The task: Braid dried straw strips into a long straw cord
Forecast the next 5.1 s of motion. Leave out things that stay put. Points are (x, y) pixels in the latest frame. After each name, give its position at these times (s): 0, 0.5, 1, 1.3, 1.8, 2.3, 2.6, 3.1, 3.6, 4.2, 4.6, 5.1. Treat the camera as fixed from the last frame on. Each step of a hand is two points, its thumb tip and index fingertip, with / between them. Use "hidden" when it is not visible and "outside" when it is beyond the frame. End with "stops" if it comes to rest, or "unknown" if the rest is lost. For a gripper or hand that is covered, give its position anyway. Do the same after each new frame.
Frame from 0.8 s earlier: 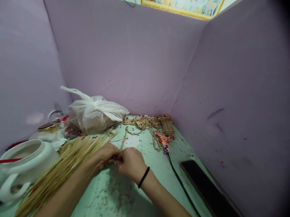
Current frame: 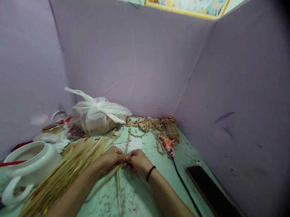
left hand: (126, 159)/(124, 164) (121, 161)/(120, 163) (131, 172)/(131, 169) (125, 155)/(127, 159) (126, 163)/(123, 162) (126, 162)/(121, 162) (125, 162)/(120, 163) (121, 164)/(121, 167) (131, 180)/(134, 174) (125, 163)/(123, 167) (125, 163)/(122, 166) (125, 163)/(121, 165)
right hand: (126, 158)/(125, 162) (125, 159)/(124, 161) (128, 161)/(127, 161) (126, 160)/(127, 161) (131, 162)/(130, 164) (127, 168)/(125, 172) (133, 152)/(132, 153) (126, 162)/(129, 165) (126, 162)/(126, 162) (126, 161)/(126, 161) (129, 165)/(129, 171) unknown

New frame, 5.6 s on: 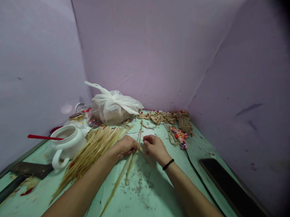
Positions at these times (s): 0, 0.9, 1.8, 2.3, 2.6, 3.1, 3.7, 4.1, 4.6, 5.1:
dried straw strip: hidden hidden hidden hidden hidden (102, 144) (111, 176) (116, 166) (120, 165) (121, 165)
left hand: (139, 148)/(136, 149) (141, 156)/(141, 156) (139, 149)/(136, 151) (140, 149)/(136, 150) (137, 151)/(137, 153) (120, 134)/(120, 134) (126, 142)/(123, 144) (130, 150)/(131, 151) (136, 151)/(133, 152) (139, 150)/(133, 151)
right hand: (144, 143)/(142, 141) (142, 150)/(143, 150) (142, 153)/(141, 158) (140, 148)/(140, 151) (139, 149)/(143, 152) (139, 150)/(139, 151) stops

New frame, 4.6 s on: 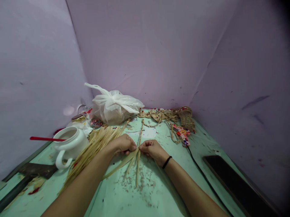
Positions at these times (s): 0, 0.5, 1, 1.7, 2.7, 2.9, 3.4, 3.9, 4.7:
dried straw strip: (121, 164) (123, 164) (141, 181) (156, 182) hidden hidden hidden hidden hidden
left hand: (137, 149)/(134, 151) (140, 149)/(134, 150) (139, 151)/(139, 152) (141, 151)/(140, 152) (140, 150)/(137, 149) (139, 150)/(134, 148) (138, 150)/(136, 151) (137, 152)/(137, 155) (138, 151)/(138, 152)
right hand: (140, 149)/(141, 151) (140, 149)/(140, 150) (141, 149)/(141, 150) (143, 151)/(143, 152) (146, 154)/(146, 159) (143, 157)/(140, 160) (143, 142)/(143, 145) (142, 150)/(142, 154) (140, 150)/(141, 151)

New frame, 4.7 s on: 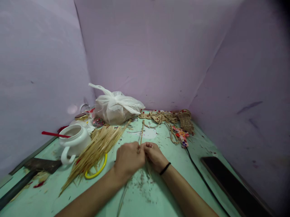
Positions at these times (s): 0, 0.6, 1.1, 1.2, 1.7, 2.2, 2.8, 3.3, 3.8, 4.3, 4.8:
braided straw cord: (141, 140) (140, 143) stops
left hand: (139, 150)/(139, 151) (139, 151)/(137, 152) (139, 151)/(137, 152) (138, 151)/(137, 152) (140, 151)/(139, 153) (143, 162)/(143, 163) (141, 152)/(140, 156) (139, 154)/(138, 155) (140, 152)/(137, 153) (137, 156)/(136, 160) (142, 155)/(138, 161)
right hand: (141, 149)/(141, 150) (142, 149)/(142, 152) (142, 156)/(139, 159) (143, 157)/(140, 161) (141, 151)/(143, 154) (142, 152)/(142, 153) (140, 150)/(141, 152) (144, 156)/(143, 160) (143, 150)/(143, 153) (141, 154)/(143, 157) (141, 154)/(142, 155)

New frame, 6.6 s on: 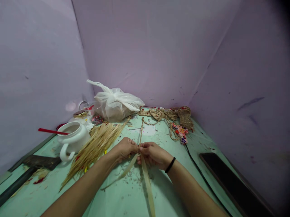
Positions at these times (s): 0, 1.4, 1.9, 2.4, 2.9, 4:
dried straw strip: hidden (108, 128) (125, 142) (125, 159) (118, 167) (118, 171)
left hand: (139, 151)/(136, 152) (127, 122)/(124, 121) (139, 133)/(138, 135) (135, 152)/(139, 147) (137, 150)/(135, 155) (136, 150)/(135, 154)

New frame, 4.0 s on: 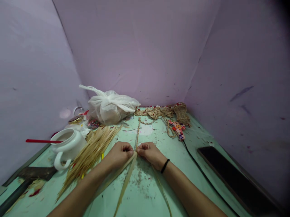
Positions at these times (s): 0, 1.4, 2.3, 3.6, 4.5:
dried straw strip: (115, 175) (129, 184) (148, 185) hidden hidden
left hand: (132, 152)/(131, 156) (136, 154)/(133, 157) (142, 152)/(134, 151) (138, 152)/(136, 154) (135, 152)/(132, 153)
right hand: (137, 152)/(139, 154) (137, 152)/(138, 153) (136, 153)/(139, 152) (139, 154)/(140, 155) (139, 159)/(137, 162)

